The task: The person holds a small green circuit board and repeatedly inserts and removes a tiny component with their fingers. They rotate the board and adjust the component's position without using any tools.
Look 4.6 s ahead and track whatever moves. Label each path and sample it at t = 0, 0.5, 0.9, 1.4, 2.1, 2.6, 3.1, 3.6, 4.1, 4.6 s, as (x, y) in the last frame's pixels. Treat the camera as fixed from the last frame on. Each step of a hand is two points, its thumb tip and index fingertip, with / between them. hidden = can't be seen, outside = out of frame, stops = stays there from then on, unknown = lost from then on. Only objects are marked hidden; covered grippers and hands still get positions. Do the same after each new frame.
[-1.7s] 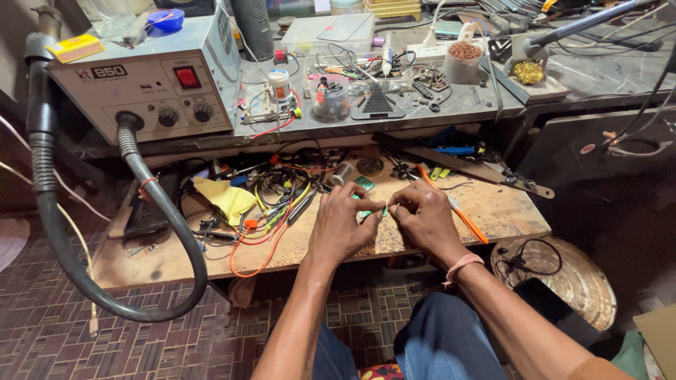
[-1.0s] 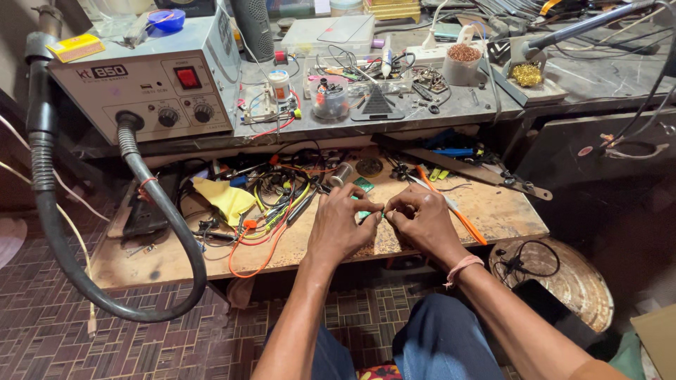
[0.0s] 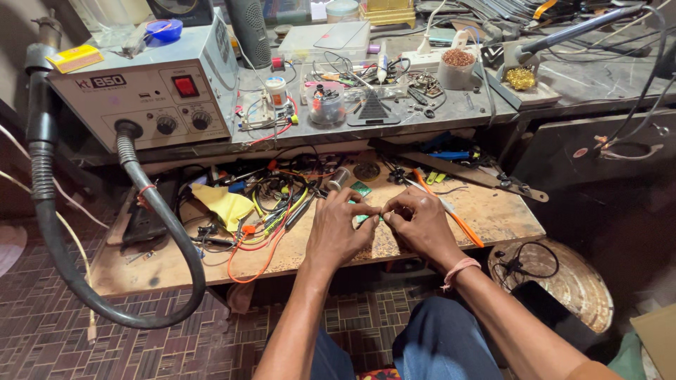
right hand: (387, 216)/(388, 213) (388, 213)/(389, 211) (389, 218)/(389, 215) (388, 218)/(388, 213) (389, 218)/(388, 211) (390, 214)/(390, 211) (392, 220)/(389, 213) (389, 219)/(389, 214) (394, 201)/(389, 196) (384, 214)/(381, 202)

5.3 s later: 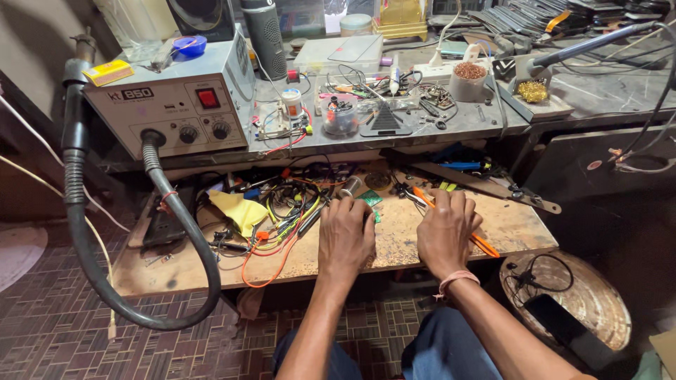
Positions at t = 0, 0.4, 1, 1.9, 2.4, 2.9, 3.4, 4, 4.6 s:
long orange hand tool: (456, 223) (458, 218) (428, 220) (430, 224) (447, 216) (444, 211) stops
left hand: (373, 216)/(365, 215) (371, 215)/(364, 214) (365, 207)/(361, 205) (372, 206)/(366, 207) (379, 213)/(372, 211) (381, 217)/(374, 212) (388, 223)/(382, 217) (386, 225)/(372, 211) (347, 210)/(349, 226)
right hand: (431, 211)/(432, 194) (433, 203)/(434, 196) (393, 221)/(389, 214) (397, 222)/(391, 212) (411, 212)/(402, 181) (398, 225)/(402, 214) (392, 224)/(395, 215) (396, 218)/(402, 215) (398, 218)/(404, 215)

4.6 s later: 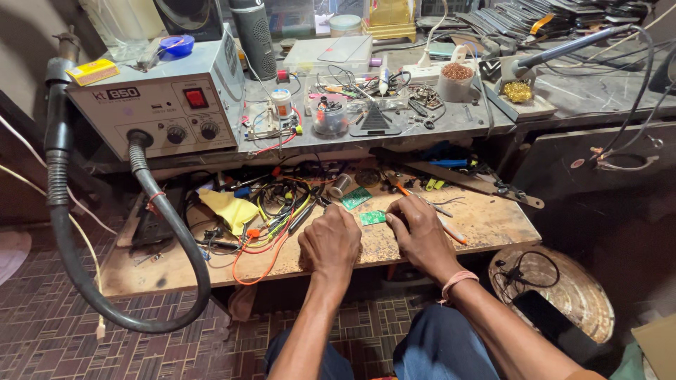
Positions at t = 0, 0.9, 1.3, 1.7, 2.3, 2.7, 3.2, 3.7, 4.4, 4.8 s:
left hand: (338, 210)/(340, 226) (373, 221)/(362, 209) (373, 221)/(363, 209) (373, 221)/(368, 207) (369, 219)/(369, 208) stops

